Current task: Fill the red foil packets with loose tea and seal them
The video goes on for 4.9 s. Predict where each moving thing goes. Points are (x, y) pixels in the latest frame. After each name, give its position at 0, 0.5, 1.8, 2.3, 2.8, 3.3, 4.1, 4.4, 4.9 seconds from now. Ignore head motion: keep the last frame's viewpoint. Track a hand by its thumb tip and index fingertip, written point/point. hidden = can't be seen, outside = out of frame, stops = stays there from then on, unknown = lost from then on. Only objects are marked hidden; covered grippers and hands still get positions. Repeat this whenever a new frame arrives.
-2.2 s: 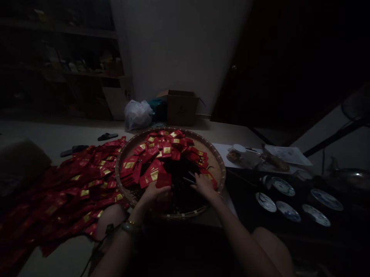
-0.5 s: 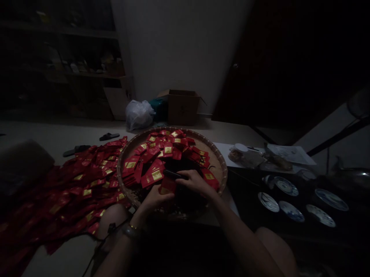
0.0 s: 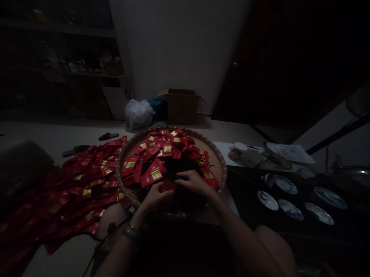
black corded heat sealer: (180, 177) (184, 175) (200, 184) stops
red foil packet: (154, 172) (154, 172) (157, 172) (158, 172) (165, 186) (168, 191) (168, 193) (167, 194) (172, 188)
left hand: (175, 191)/(174, 186) (171, 186)/(169, 181) (152, 180)/(153, 175) (156, 183)/(153, 174) (164, 179)/(166, 177) (168, 185)/(171, 185) (168, 185)/(172, 182) (168, 185)/(170, 188) (167, 195)/(174, 180)
right hand: (176, 181)/(172, 179) (178, 179)/(176, 170) (174, 166)/(174, 163) (164, 176)/(165, 168) (169, 184)/(173, 167) (172, 182)/(166, 175) (171, 183)/(170, 187) (170, 193)/(168, 193) (168, 189)/(170, 199)

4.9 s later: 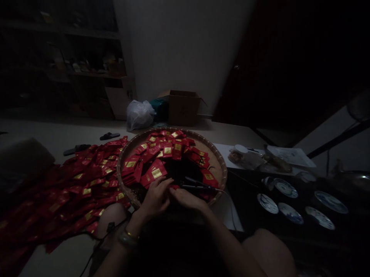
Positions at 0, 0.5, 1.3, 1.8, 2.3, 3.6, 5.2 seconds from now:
left hand: (167, 195)/(174, 181) (167, 201)/(173, 180) (164, 198)/(164, 190) (164, 191)/(164, 187) (162, 187)/(166, 185) (169, 183)/(168, 184) (167, 192)/(168, 194)
right hand: (168, 190)/(169, 200) (166, 189)/(162, 195) (192, 193)/(190, 196) (171, 199)/(164, 180) (178, 181)/(177, 175) (172, 182)/(171, 189) (173, 196)/(172, 197)

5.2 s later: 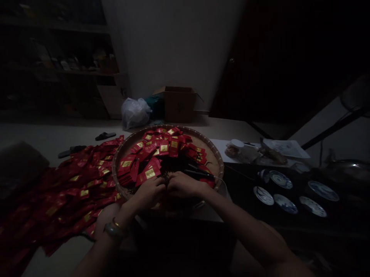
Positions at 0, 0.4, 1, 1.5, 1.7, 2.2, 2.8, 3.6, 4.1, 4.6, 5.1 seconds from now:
black corded heat sealer: (198, 172) (198, 172) (198, 172) (198, 172) (198, 172) (198, 172) (198, 172) (198, 172) (198, 172) (200, 174) (176, 178)
left hand: (164, 190)/(165, 192) (163, 191)/(165, 178) (165, 193)/(168, 179) (171, 198)/(172, 184) (171, 195)/(170, 187) (168, 189)/(167, 181) (169, 186)/(166, 182) (165, 180)/(162, 180) (167, 178)/(166, 178) (172, 189)/(168, 182) (173, 191)/(171, 185)
right hand: (170, 194)/(169, 195) (171, 188)/(171, 190) (167, 180)/(170, 183) (166, 183)/(165, 184) (167, 181)/(162, 179) (166, 185)/(165, 180) (177, 165)/(175, 160) (164, 181)/(164, 178) (165, 179)/(165, 178) (193, 175)/(196, 166) (173, 184)/(170, 173)

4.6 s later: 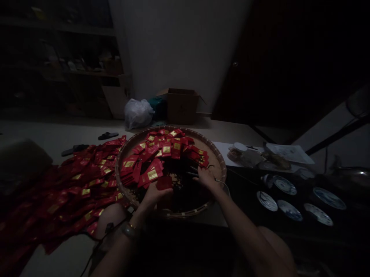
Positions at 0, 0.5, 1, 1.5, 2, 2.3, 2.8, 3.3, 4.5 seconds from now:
black corded heat sealer: (202, 176) (181, 180) (181, 174) (181, 174) (181, 174) (181, 175) (198, 175) (202, 184) (202, 184)
red foil packet: (164, 185) (166, 189) (170, 189) (171, 188) (171, 188) (170, 189) (164, 191) (165, 194) hidden
left hand: (174, 190)/(170, 183) (175, 193)/(173, 187) (176, 202)/(175, 193) (176, 201)/(175, 193) (176, 201)/(175, 192) (177, 200)/(176, 188) (168, 181)/(165, 177) (165, 179)/(166, 185) (153, 178)/(156, 177)
right hand: (195, 178)/(198, 168) (176, 186)/(173, 175) (178, 177)/(175, 175) (179, 179)/(176, 175) (178, 178)/(175, 173) (178, 179)/(175, 175) (193, 177)/(193, 172) (165, 183)/(168, 185) (169, 184)/(170, 173)

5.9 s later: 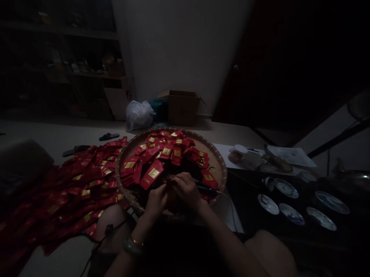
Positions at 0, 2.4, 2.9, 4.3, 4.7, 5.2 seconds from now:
small dark tea scoop: hidden hidden (173, 198) (162, 181) (167, 181) (166, 170)
left hand: (168, 192)/(174, 186) (167, 200)/(176, 190) (164, 196)/(166, 192) unknown

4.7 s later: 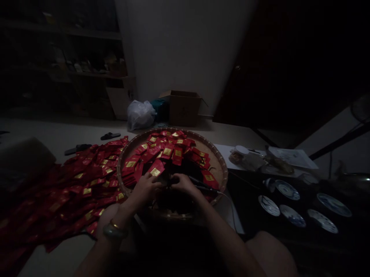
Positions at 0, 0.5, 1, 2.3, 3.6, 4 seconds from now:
small dark tea scoop: (168, 180) (167, 170) (164, 174) hidden hidden hidden
right hand: (172, 186)/(169, 181) (163, 173)/(164, 166) (165, 177)/(158, 170) (165, 190)/(160, 180) (167, 188)/(164, 183) (174, 177)/(174, 173)

